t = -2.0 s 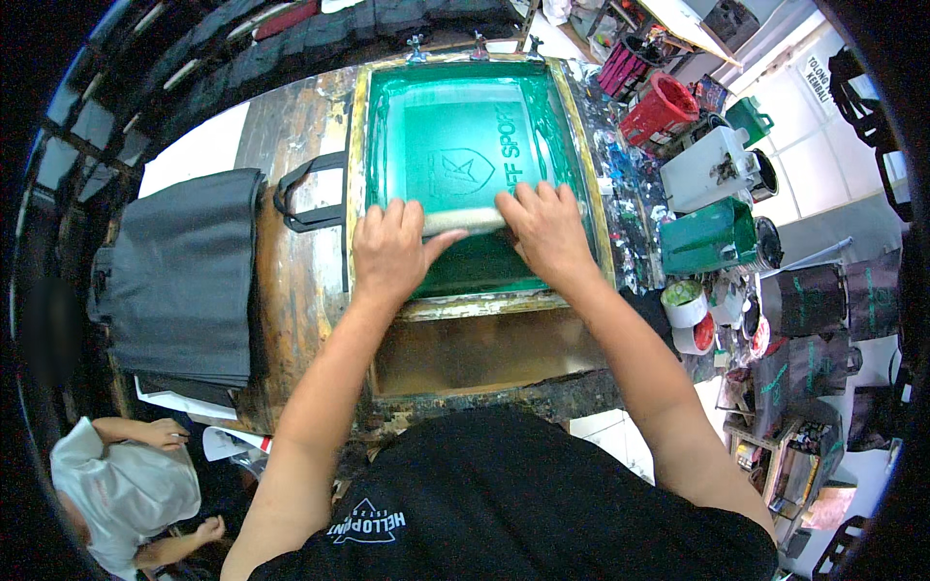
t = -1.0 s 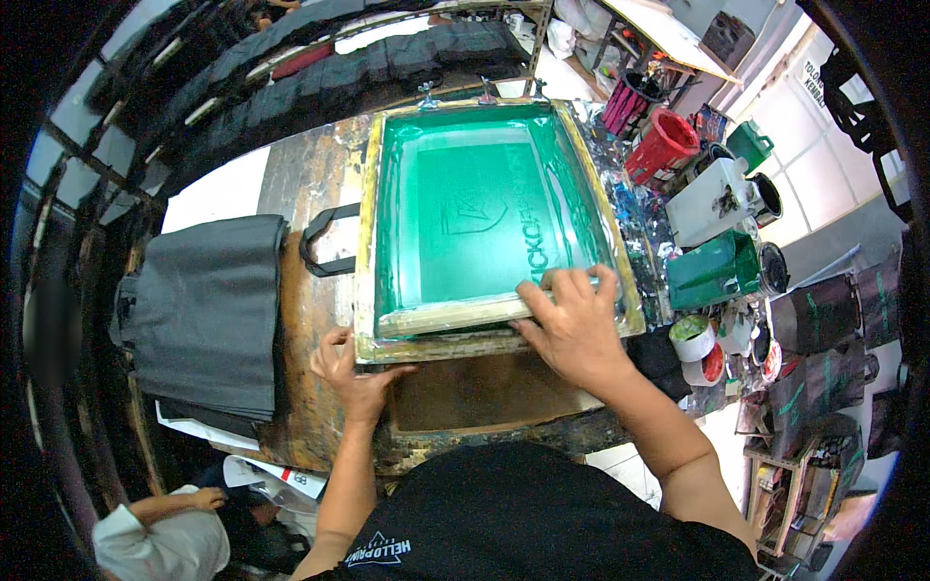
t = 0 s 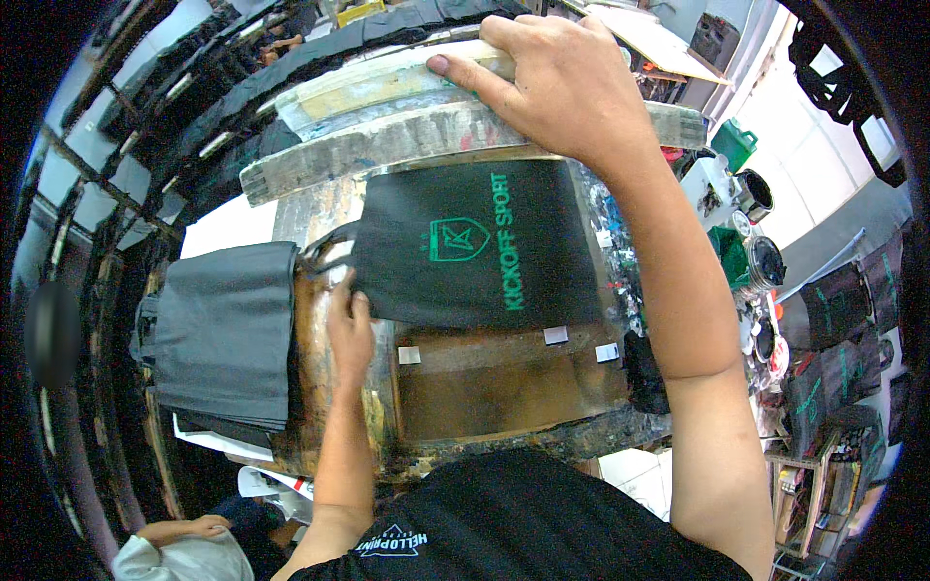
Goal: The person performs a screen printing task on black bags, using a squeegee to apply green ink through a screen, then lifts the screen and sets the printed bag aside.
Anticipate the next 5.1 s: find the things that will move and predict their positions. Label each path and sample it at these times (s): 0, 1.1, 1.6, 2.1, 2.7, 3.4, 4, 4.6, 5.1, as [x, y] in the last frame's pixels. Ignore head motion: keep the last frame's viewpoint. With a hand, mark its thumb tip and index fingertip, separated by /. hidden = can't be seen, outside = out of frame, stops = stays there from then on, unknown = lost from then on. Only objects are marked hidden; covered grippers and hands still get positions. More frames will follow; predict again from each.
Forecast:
wooden squeegee: [429, 84] [429, 80] [415, 73] [409, 74] [411, 70] [404, 80] [407, 71] [370, 78] [333, 88]
green printing screen with wooden frame: [465, 134] [456, 132] [456, 122] [430, 119] [443, 122] [448, 124] [414, 118] [453, 115] [480, 126]
black tote bag: [472, 244] [252, 332] [252, 332] [252, 332] [252, 332] [252, 332] [252, 332] hidden hidden
black tote bag: [222, 331] [222, 331] [222, 331] [222, 331] [222, 331] [209, 329] [362, 263] [445, 240] [484, 248]
left hand: [357, 297]/[347, 272] [374, 335]/[362, 327] [434, 360]/[422, 344] [418, 354]/[410, 344] [280, 338]/[271, 338] [248, 312]/[246, 318] [465, 242]/[463, 243] [508, 362]/[497, 310] [576, 357]/[555, 306]
right hand: [441, 71]/[500, 51] [453, 67]/[512, 55] [454, 58]/[511, 50] [461, 55]/[526, 51] [457, 57]/[521, 55] [449, 60]/[511, 57] [466, 53]/[523, 43] [432, 27]/[508, 46] [431, 27]/[503, 44]

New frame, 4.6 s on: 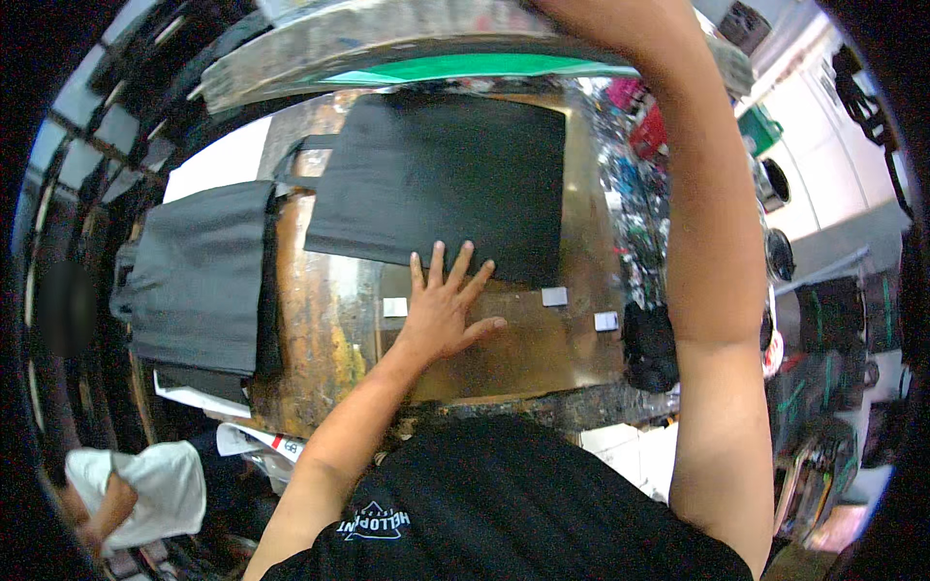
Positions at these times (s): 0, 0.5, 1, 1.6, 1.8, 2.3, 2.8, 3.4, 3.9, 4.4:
wooden squeegee: outside [324, 2] [422, 142] [479, 235] [485, 259] [463, 178] [474, 86] [470, 86] [468, 146] [481, 275]
green printing screen with wooden frame: [465, 44] [500, 57] [476, 61] [474, 191] [475, 192] [479, 203] [482, 199] stops
black tote bag: [440, 186] [483, 197] [325, 202] stops
left hand: [500, 320]/[491, 264] [572, 321]/[554, 264] [542, 293]/[505, 229] [418, 329]/[358, 279] [422, 333]/[357, 285] [419, 348]/[356, 293] [420, 344]/[366, 301] [466, 97]/[436, 70] [467, 155]/[426, 149] [481, 285]/[435, 279]
right hand: outside outside outside [528, 252]/[521, 209] [538, 280]/[530, 237] [510, 197]/[500, 159] [509, 99]/[501, 62] [507, 102]/[495, 73] [516, 159]/[503, 131] [537, 280]/[524, 255]

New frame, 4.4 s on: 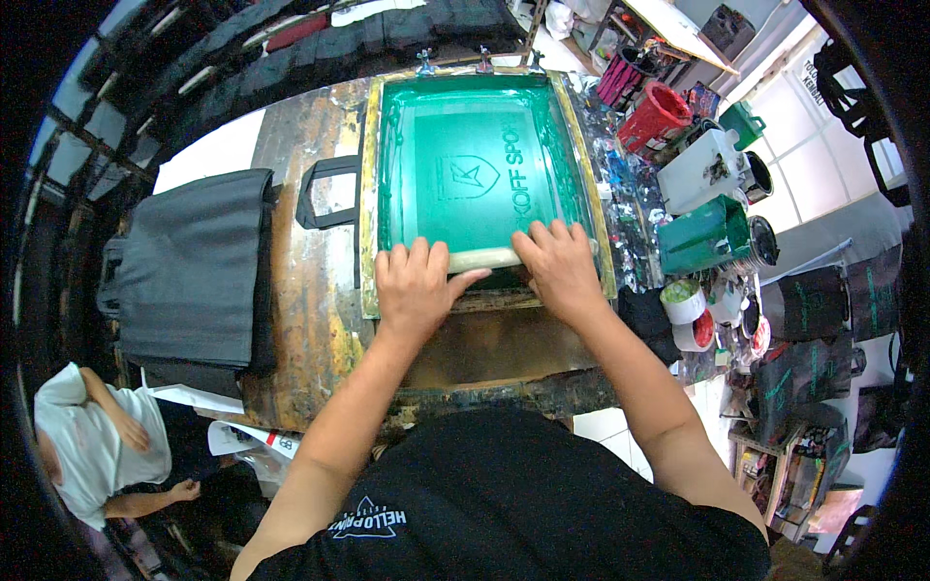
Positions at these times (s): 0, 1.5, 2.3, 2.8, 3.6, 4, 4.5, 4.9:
wooden squeegee: [480, 260] outside outside outside outside outside outside outside
green printing screen with wooden frame: [480, 182] [487, 48] [471, 41] [463, 39] [467, 41] [468, 47] [469, 44] [479, 56]
black tote bag: [324, 193] [478, 186] [215, 259] [204, 273] [204, 273] [204, 273] [204, 273] hidden
black tote bag: [193, 269] [193, 269] [193, 269] [193, 269] [193, 269] [188, 272] [221, 243] [405, 196]
left hand: [480, 270]/[436, 264] [382, 265]/[345, 236] [114, 318]/[103, 306] [321, 223]/[310, 217] [258, 274]/[243, 277] [235, 265]/[229, 268] [313, 206]/[303, 213] [505, 238]/[486, 204]
right hand: [533, 267]/[522, 241] outside/[559, 2] outside/[561, 1] outside outside outside outside outside

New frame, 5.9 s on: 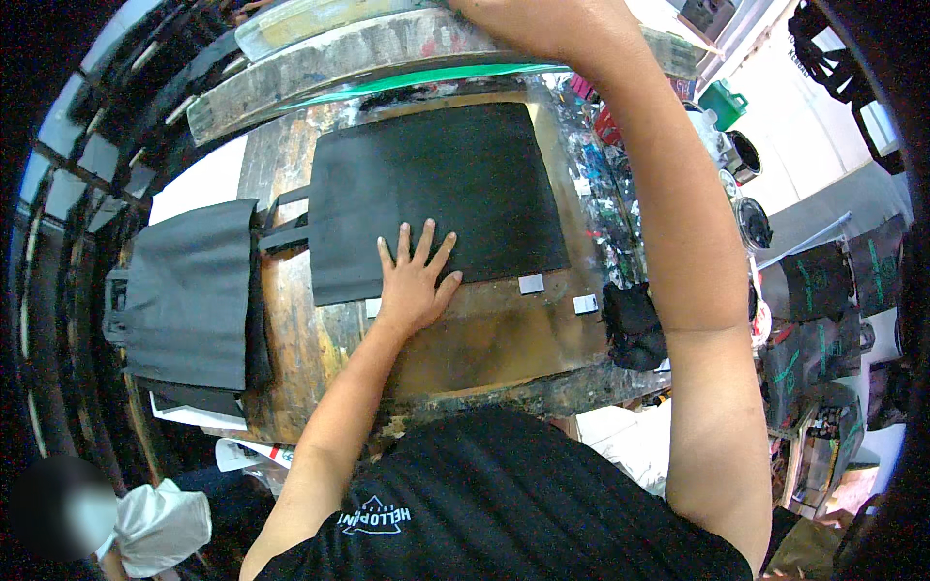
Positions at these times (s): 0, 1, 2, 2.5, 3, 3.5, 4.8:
wooden squeegee: [341, 15] [416, 104] [452, 235] [430, 127] [426, 101] [440, 77] [432, 87]
green printing screen with wooden frame: [436, 52] [443, 148] [455, 201] [458, 211] [454, 205] [457, 195] [450, 189]
black tote bag: [388, 195] [306, 220] stops
right hand: outside/[491, 2] [437, 110]/[501, 74] [500, 246]/[489, 210] [472, 132]/[459, 98] [463, 108]/[452, 73] [476, 99]/[478, 65] [463, 88]/[453, 66]

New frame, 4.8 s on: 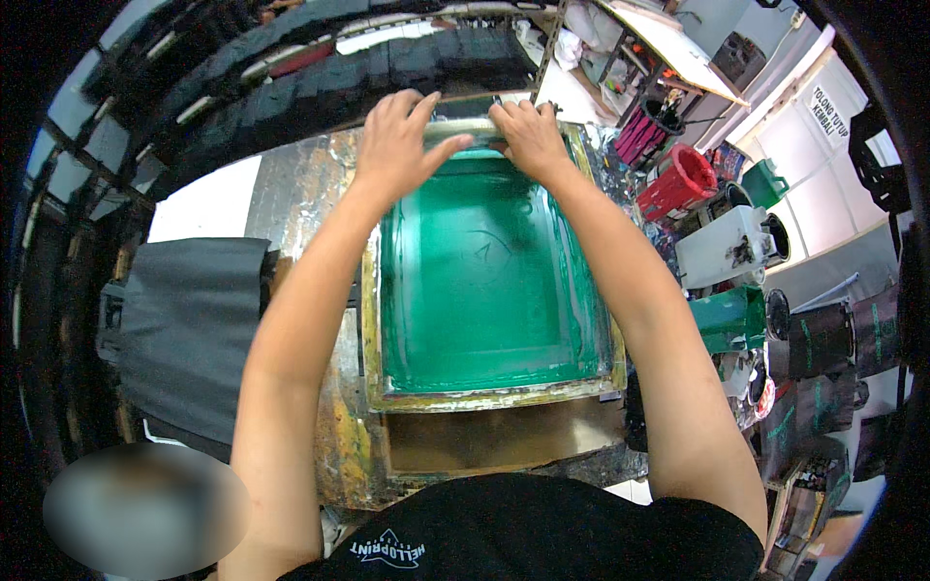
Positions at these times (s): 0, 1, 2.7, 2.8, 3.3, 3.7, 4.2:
wooden squeegee: [471, 137] [492, 360] [428, 60] [424, 44] [488, 36] [486, 72] [466, 64]
green printing screen with wooden frame: [487, 269] [487, 269] [501, 119] [504, 113] [491, 125] [494, 138] [485, 138]
black tote bag: [323, 275] [323, 275] [487, 253] [487, 253] [470, 253] [299, 318] [232, 384]
left hand: [467, 139]/[434, 97] [487, 374]/[443, 364] [381, 346]/[335, 305] [382, 345]/[337, 304] [298, 303]/[280, 252] [135, 364]/[114, 311] [171, 369]/[156, 364]
right hand: [503, 141]/[497, 116] [538, 364]/[533, 342] [529, 0]/[585, 17] outside/[583, 15] [564, 9]/[591, 10] [547, 34]/[598, 55] [527, 50]/[584, 26]

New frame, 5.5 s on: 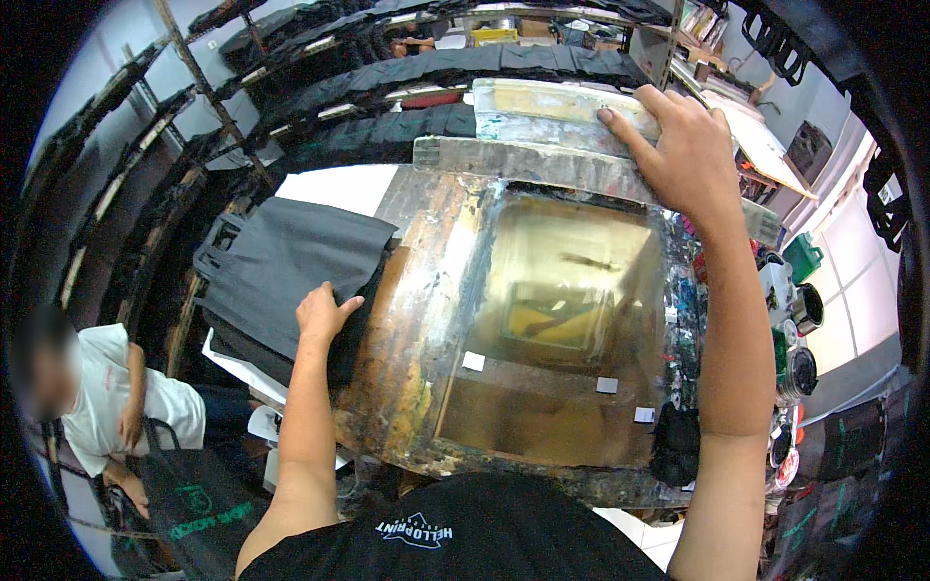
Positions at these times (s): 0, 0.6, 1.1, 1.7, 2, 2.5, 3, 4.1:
wooden squeegee: [570, 116] [568, 125] [570, 124] [551, 113] [515, 118] [517, 131] [567, 239] [562, 247]
green printing screen with wooden frame: [581, 168] [586, 182] [582, 183] [603, 178] [602, 182] [598, 185] [562, 278] [557, 292]
black tote bag: [294, 276] [293, 275] [407, 289] [528, 305] [554, 290] [569, 297] [550, 344] [550, 344]
left hand: [357, 301]/[330, 296] [332, 277]/[324, 279] [481, 292]/[471, 296] [547, 397]/[544, 355] [573, 393]/[573, 342] [601, 406]/[598, 349] [480, 292]/[453, 248] [483, 402]/[443, 336]
right hand: [607, 117]/[647, 113] [605, 123]/[639, 110] [601, 123]/[636, 106] [595, 105]/[631, 118] [596, 100]/[636, 122] [593, 105]/[640, 128] [602, 264]/[626, 217] [599, 268]/[595, 233]

